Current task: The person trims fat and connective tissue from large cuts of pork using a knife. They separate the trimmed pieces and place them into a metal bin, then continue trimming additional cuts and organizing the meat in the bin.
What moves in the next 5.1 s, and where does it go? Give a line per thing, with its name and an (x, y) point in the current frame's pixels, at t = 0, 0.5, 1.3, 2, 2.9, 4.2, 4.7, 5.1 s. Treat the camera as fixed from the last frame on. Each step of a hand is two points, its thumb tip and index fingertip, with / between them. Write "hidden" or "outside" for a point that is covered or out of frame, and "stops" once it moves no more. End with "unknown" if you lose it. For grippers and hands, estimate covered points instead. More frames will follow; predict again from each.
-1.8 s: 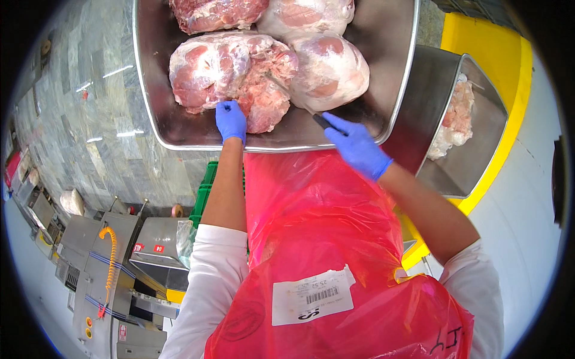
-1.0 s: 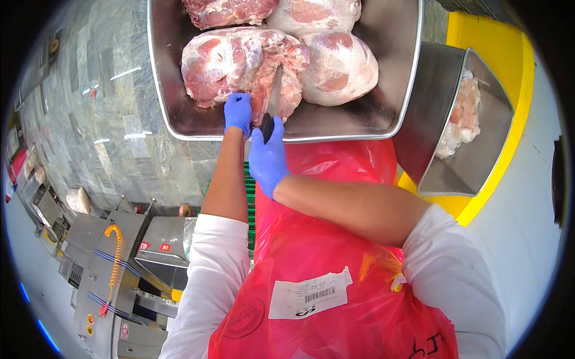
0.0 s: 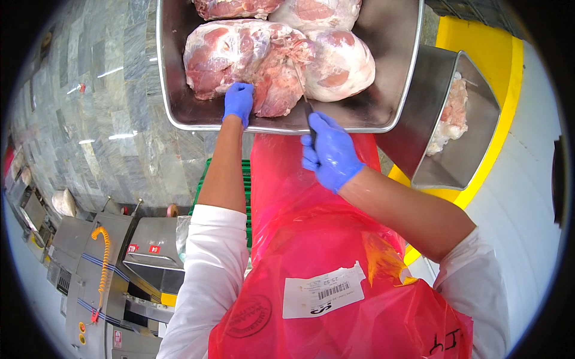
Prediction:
black-handled knife: (305, 101) (305, 92) (308, 68) (312, 103) (347, 40) stops
left hand: (252, 86)/(253, 88) (251, 87)/(251, 89) (251, 86)/(252, 89) (253, 85)/(252, 89) (243, 96)/(240, 96) (244, 95)/(242, 98) (243, 98)/(240, 101) (242, 99)/(240, 102)
right hand: (307, 119)/(308, 114) (309, 109)/(309, 107) (326, 87)/(327, 83) (326, 121)/(322, 122) (321, 73)/(327, 61) (306, 62)/(306, 65) (290, 72)/(289, 62) (279, 74)/(282, 68)

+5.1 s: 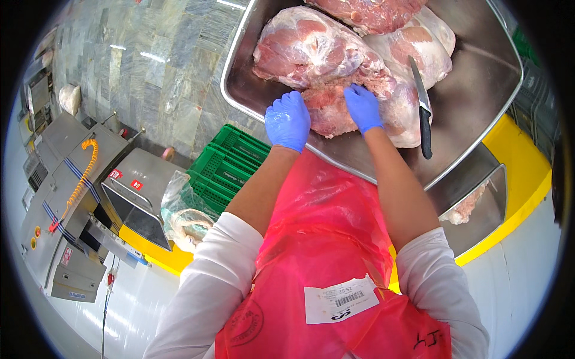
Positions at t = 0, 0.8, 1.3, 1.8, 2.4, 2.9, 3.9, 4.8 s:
black-handled knife: (423, 104) (423, 104) (423, 104) (423, 104) (415, 91) (448, 86) (233, 6) (104, 31)
large raw pork cut: (323, 66) (321, 61) (313, 55) (313, 55) (327, 58) stops
bundle of crumpled plastic bags: (191, 229) (191, 229) (191, 229) (191, 229) (191, 229) (191, 229) (199, 237) (199, 243)
left hand: (300, 100)/(296, 102) (298, 101)/(295, 97) (302, 103)/(298, 99) (299, 101)/(297, 100) (242, 127)/(247, 127) (215, 233)/(210, 229) (188, 200)/(184, 207) (194, 232)/(206, 253)
right hand: (344, 94)/(349, 88) (337, 123)/(342, 90) (339, 41)/(346, 30) (342, 53)/(349, 30) (412, 114)/(418, 113) (446, 117)/(451, 114) (290, 41)/(307, 27) (129, 23)/(132, 12)

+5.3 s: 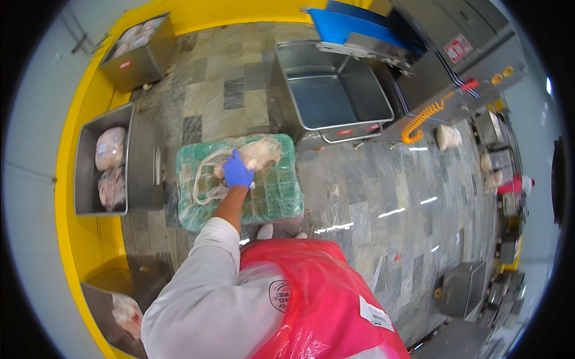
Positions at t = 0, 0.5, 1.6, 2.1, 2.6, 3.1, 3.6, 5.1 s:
black-handled knife: (376, 276) hidden (338, 164) (194, 171) (89, 231) (67, 209) (32, 256) (246, 187)
bundle of crumpled plastic bags: (243, 162) (205, 149) (108, 329) (81, 299) (52, 277) (92, 279) (91, 255) (121, 310)
left hand: (252, 171)/(234, 149) (180, 171)/(171, 162) outside/(101, 358) (70, 339)/(68, 334) unknown
right hand: (363, 292)/(365, 296) (388, 236)/(392, 237) (338, 178)/(342, 178) (214, 191)/(216, 189) (111, 247)/(114, 243) (93, 230)/(95, 229) (51, 259)/(53, 258) (249, 199)/(255, 207)

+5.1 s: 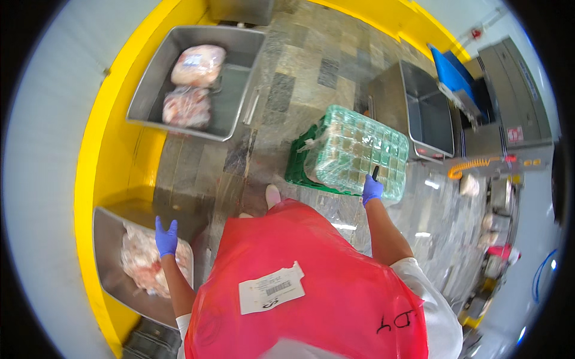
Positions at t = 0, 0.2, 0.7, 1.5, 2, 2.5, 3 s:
left hand: (173, 223)/(156, 219) (181, 191)/(163, 177) (173, 204)/(158, 192) (180, 192)/(169, 198) (241, 182)/(238, 202) (330, 150)/(345, 163) (315, 103)/(314, 111)
right hand: (365, 173)/(365, 181) (369, 176)/(370, 185) (369, 186)/(380, 192) (359, 124)/(368, 132) (269, 31)/(273, 25) (196, 43)/(190, 42) (228, 35)/(225, 37)

